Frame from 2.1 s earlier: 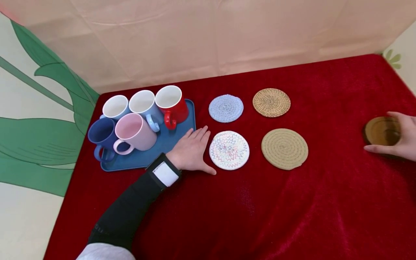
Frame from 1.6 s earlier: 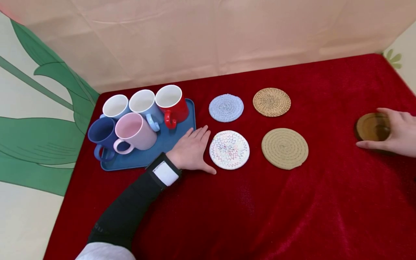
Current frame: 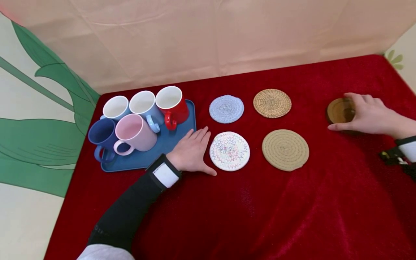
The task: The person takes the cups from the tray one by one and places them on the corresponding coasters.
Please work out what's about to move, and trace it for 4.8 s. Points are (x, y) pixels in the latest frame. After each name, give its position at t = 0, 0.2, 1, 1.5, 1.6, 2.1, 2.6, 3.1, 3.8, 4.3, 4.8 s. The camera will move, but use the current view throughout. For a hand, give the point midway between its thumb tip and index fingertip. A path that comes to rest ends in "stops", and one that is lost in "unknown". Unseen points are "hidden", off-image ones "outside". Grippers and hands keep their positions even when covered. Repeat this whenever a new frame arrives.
round brown wooden coaster: (347, 113) (343, 111) (332, 103) (327, 99) stops
right hand: (351, 109) (347, 107) (335, 100) (329, 96) (329, 95) (327, 93) (328, 94) (329, 93) (315, 94) (307, 106) (301, 111)

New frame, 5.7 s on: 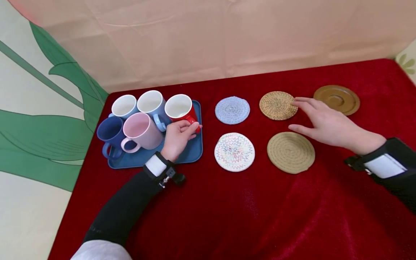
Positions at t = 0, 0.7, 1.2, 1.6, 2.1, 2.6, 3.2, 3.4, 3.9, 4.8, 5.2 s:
red mug: (181, 113) (183, 116) (183, 116) (183, 116) (183, 115) (183, 115) (202, 89) (215, 84) (234, 88) (232, 94) (232, 94)
left hand: (209, 124) (208, 150) (201, 164) stops
right hand: (302, 116) (256, 115) (219, 118) (207, 118) (205, 124) (207, 123) (229, 97) (240, 94) (244, 101) (238, 109) (237, 110)

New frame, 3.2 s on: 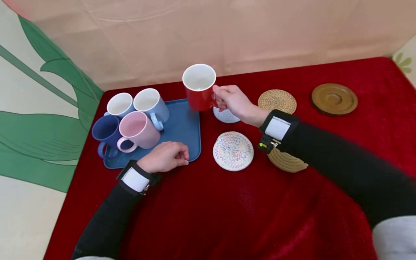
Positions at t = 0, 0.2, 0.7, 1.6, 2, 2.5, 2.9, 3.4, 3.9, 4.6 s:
red mug: (200, 87) (214, 82) (233, 86) (231, 92) stops
left hand: (199, 163) (199, 163) (199, 163) (199, 163) (199, 163) (199, 163) (198, 163) (199, 163) (189, 147) (175, 128)
right hand: (228, 96) (239, 92) (244, 100) (237, 108) (236, 109) (236, 109) (237, 109) (252, 107) (282, 119) (303, 123)

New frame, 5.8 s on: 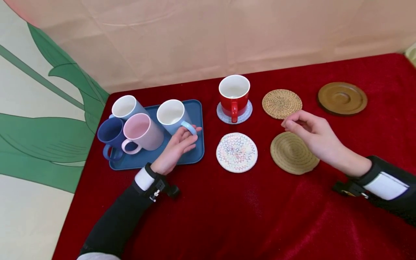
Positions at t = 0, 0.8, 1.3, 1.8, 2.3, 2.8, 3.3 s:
large light blue mug: (174, 118) (181, 121) (181, 121) (181, 121) (181, 121) (179, 124) (201, 107)
left hand: (206, 133) (198, 159) (193, 165) stops
right hand: (295, 126) (247, 128) (208, 129) (200, 134) (204, 131) (205, 131) (237, 114)

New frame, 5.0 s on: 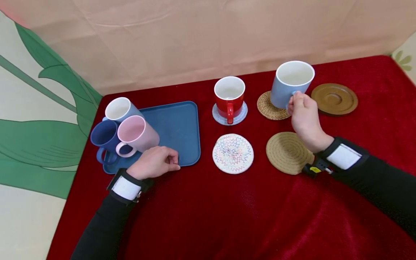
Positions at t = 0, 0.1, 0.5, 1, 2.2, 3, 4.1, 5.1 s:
large light blue mug: (291, 84) (290, 85) (286, 87) (282, 89) stops
right hand: (303, 97) (302, 99) (298, 99) (294, 101) (295, 104) (299, 102) (282, 129) (276, 132)

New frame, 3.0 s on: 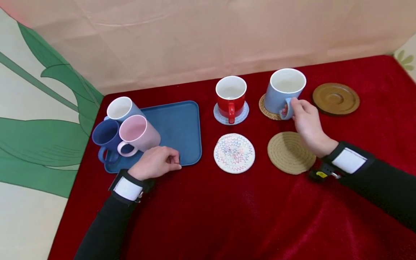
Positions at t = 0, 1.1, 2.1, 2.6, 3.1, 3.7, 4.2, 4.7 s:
pink mug: (139, 134) (139, 134) (143, 133) (162, 128) (174, 128) stops
left hand: (190, 167) (139, 138) (150, 130) (171, 123) (188, 117) (182, 121) (187, 124) (185, 119)
right hand: (301, 102) (284, 128) (278, 132) (275, 134) (272, 135) stops

